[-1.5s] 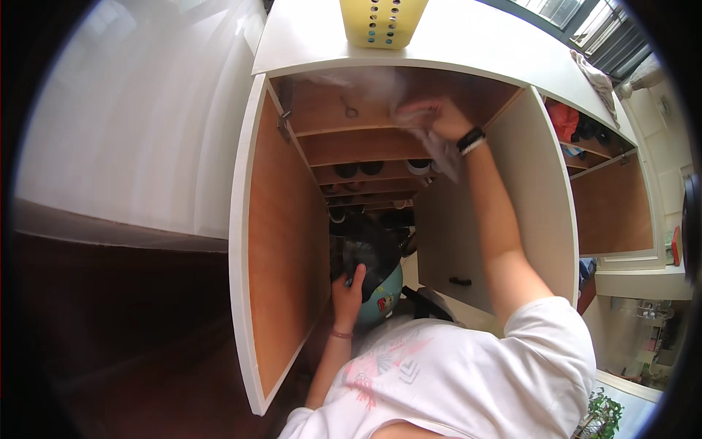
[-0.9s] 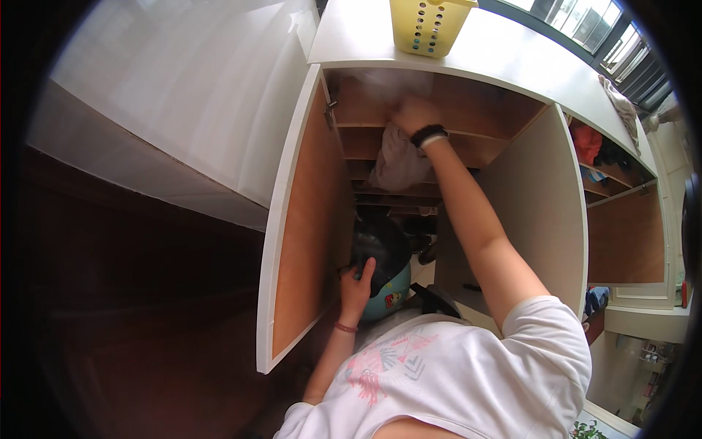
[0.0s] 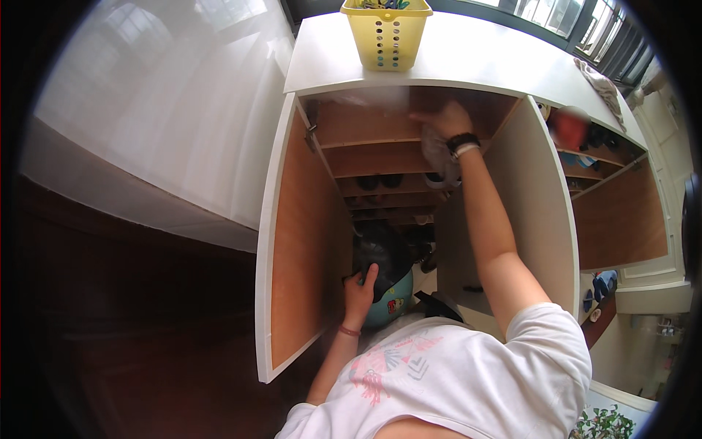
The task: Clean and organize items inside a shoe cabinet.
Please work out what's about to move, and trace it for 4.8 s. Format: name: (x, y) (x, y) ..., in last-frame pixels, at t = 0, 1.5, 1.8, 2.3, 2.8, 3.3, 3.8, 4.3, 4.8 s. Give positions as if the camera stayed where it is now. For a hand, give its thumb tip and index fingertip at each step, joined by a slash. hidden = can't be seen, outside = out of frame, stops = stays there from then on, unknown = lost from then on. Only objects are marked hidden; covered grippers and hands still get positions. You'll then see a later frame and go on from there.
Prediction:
teal helmet with dark visor: (383, 274) (408, 297) (372, 278) (376, 315) (365, 358) (364, 376) (374, 379) (393, 373) hidden
pale gray cleaning cloth: (439, 154) hidden hidden hidden (492, 336) (480, 342) (474, 347) (448, 370) (473, 397)
translucent zip bag with white contents: (371, 98) (469, 228) (462, 249) (479, 298) (456, 315) (429, 337) (431, 321) (408, 337) (386, 365)
left hand: (375, 265)/(374, 271) (393, 272)/(401, 255) (407, 285)/(402, 263) (426, 343)/(404, 313) (422, 356)/(386, 343) (381, 371)/(377, 368) (371, 378)/(343, 354) (376, 368)/(375, 343) (340, 358)/(339, 337)
right hand: (417, 115)/(435, 107) (429, 198)/(424, 180) (410, 200)/(402, 183) (471, 255)/(441, 241) (532, 309)/(488, 289) (476, 305)/(466, 306) (466, 317)/(460, 312) (432, 367)/(431, 335) (514, 401)/(462, 354)

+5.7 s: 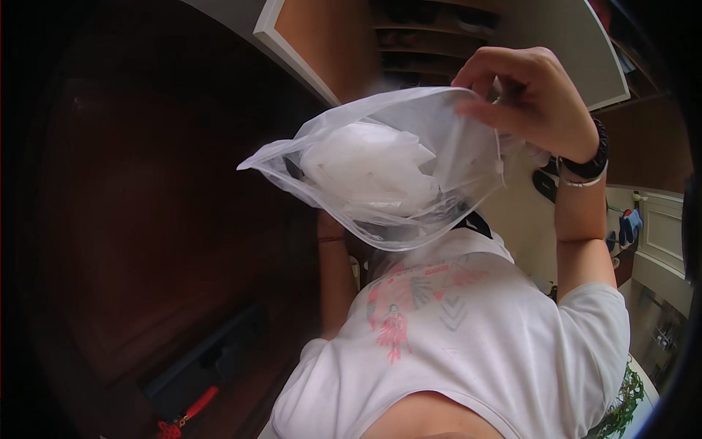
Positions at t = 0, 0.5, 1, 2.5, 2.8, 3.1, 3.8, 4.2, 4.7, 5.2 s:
teal helmet with dark visor: hidden hidden hidden hidden (369, 203) (362, 191) (355, 183) (350, 198) (345, 210) (364, 211)
pale gray cleaning cloth: (524, 151) (459, 183) hidden (447, 168) (474, 136) (458, 149) (408, 185) (446, 37) outside outside
translucent zip bag with white contents: (378, 165) (394, 160) (415, 155) (393, 145) (414, 134) (427, 133) (382, 181) (400, 176) (375, 171) (374, 164)
left hand: (328, 181)/(335, 167) (357, 183)/(351, 162) (340, 189)/(344, 163) (371, 178)/(372, 160) (355, 188)/(345, 173) (355, 178)/(350, 162) (366, 186)/(357, 188) (361, 193)/(353, 197) (344, 200)/(343, 208) (345, 198)/(349, 205)
right hand: (466, 109)/(469, 89) (413, 165)/(414, 141) (462, 135)/(455, 134) (427, 117)/(434, 109) (447, 90)/(447, 77) (439, 124)/(430, 95) (385, 171)/(379, 140) (458, 31)/(453, 9) outside outside

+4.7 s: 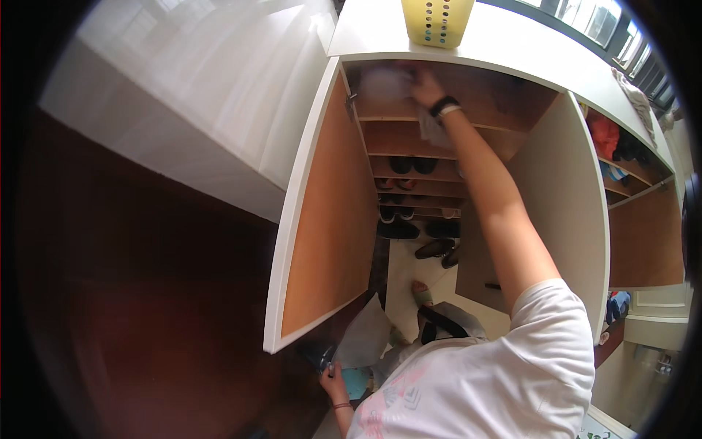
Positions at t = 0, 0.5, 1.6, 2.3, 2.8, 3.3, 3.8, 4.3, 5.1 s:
teal helmet with dark visor: (338, 371) (355, 376) (342, 381) (349, 383) (344, 380) (355, 385) (358, 388) (350, 387) (339, 397)
pale gray cleaning cloth: (430, 123) (419, 125) (438, 136) (424, 114) (416, 102) (408, 90) (459, 75) (384, 65) (426, 326)
translucent zip bag with white contents: (365, 335) (364, 330) (359, 341) (359, 343) (354, 341) (354, 343) (360, 348) (362, 348) (365, 365)
left hand: (337, 363)/(336, 367) (338, 366)/(341, 369) (337, 374)/(340, 376) (339, 378)/(341, 378) (334, 376)/(337, 376) (334, 378)/(339, 378) (340, 383)/(346, 384) (342, 383)/(348, 385) (329, 389)/(335, 392)
right hand: (399, 81)/(396, 68) (375, 89)/(370, 78) (427, 124)/(404, 121) (425, 93)/(443, 67) (379, 119)/(370, 116) (409, 109)/(404, 93) (455, 62)/(442, 52) (392, 72)/(371, 73) (410, 326)/(393, 306)

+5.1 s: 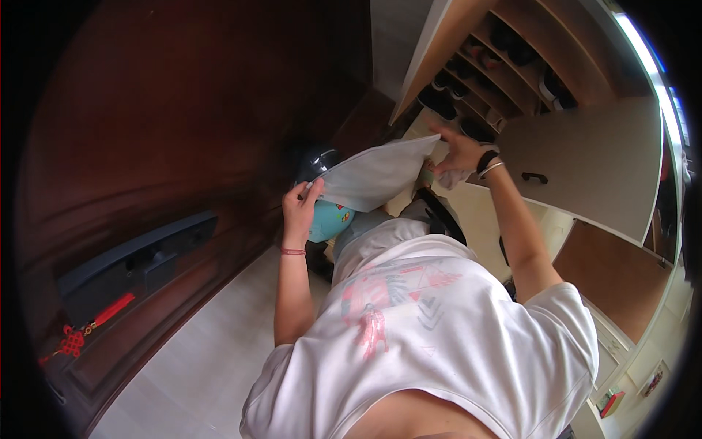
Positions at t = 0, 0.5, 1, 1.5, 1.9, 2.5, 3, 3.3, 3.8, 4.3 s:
teal helmet with dark visor: (324, 200) (328, 182) (346, 191) (368, 161) (373, 202) (367, 155) (370, 169) (370, 169) (368, 173) (368, 175)
pale gray cleaning cloth: (452, 173) (456, 182) (481, 199) (508, 213) (499, 204) (531, 195) (460, 197) (446, 225) (437, 238) (431, 241)
translucent zip bag with white contents: (373, 176) (388, 160) (415, 184) (429, 195) (445, 197) (435, 209) (419, 223) (419, 229) stops
left hand: (320, 182)/(322, 192) (350, 205)/(342, 168) (382, 170)/(378, 167) (395, 189)/(391, 184) (389, 201)/(381, 185) (399, 201)/(397, 195) (405, 218)/(405, 209) (409, 221)/(405, 211) (408, 226)/(407, 219) (406, 227)/(406, 218)
right hand: (437, 163)/(430, 135) (448, 139)/(442, 151) (474, 161)/(477, 150) (489, 193)/(483, 158) (506, 183)/(505, 171) (466, 210)/(469, 205) (431, 219)/(432, 215) stops

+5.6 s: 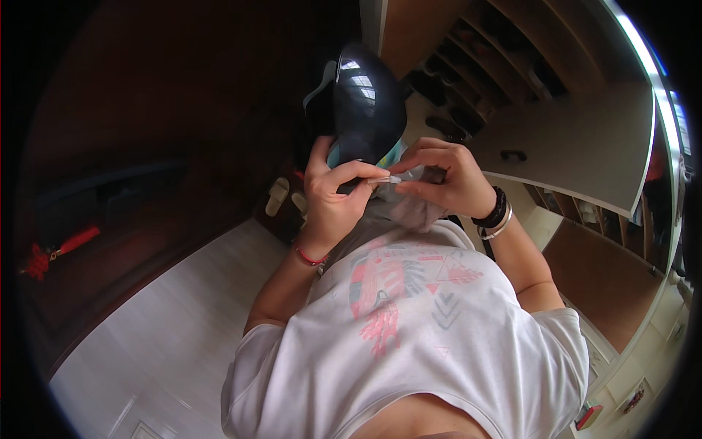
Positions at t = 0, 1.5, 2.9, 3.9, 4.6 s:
teal helmet with dark visor: (354, 110) (361, 116) (368, 124) (366, 122) (353, 131)
pale gray cleaning cloth: (417, 206) (420, 207) (455, 143) (444, 139) (439, 149)
translucent zip bag with white contents: (395, 187) (397, 184) (406, 179) (406, 160) (411, 166)
right hand: (402, 184)/(400, 170) (399, 190)/(397, 182) (413, 179)/(415, 176) (408, 181)/(407, 174) (404, 190)/(409, 185)

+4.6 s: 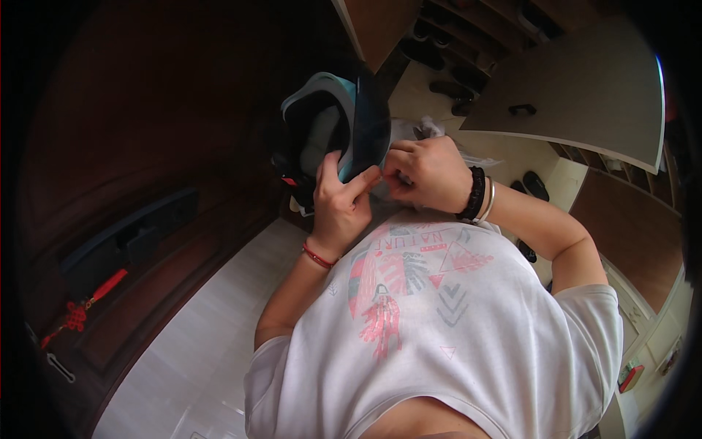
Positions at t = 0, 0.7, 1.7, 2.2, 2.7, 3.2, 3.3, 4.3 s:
teal helmet with dark visor: (332, 132) (347, 139) (348, 131) (346, 130) (354, 121) (358, 114) (358, 114) (280, 145)
pale gray cleaning cloth: (426, 130) (430, 128) (422, 186) (429, 120) (432, 171) (445, 122) (445, 123) (475, 133)
translucent zip bag with white contents: (400, 154) (403, 162) (401, 165) (395, 164) (414, 169) (422, 173) (422, 174) (377, 148)
left hand: (367, 181)/(376, 168) (380, 191)/(382, 181) (386, 181)/(381, 173) (385, 185)/(376, 168) (395, 173)/(394, 165) (402, 171)/(401, 165) (402, 171)/(400, 165) (305, 181)/(297, 178)
right hand: (397, 181)/(401, 175) (409, 183)/(407, 180) (411, 174)/(409, 171) (414, 167)/(407, 161) (423, 155)/(415, 147) (429, 166)/(425, 157) (430, 166)/(426, 157) (470, 115)/(469, 111)

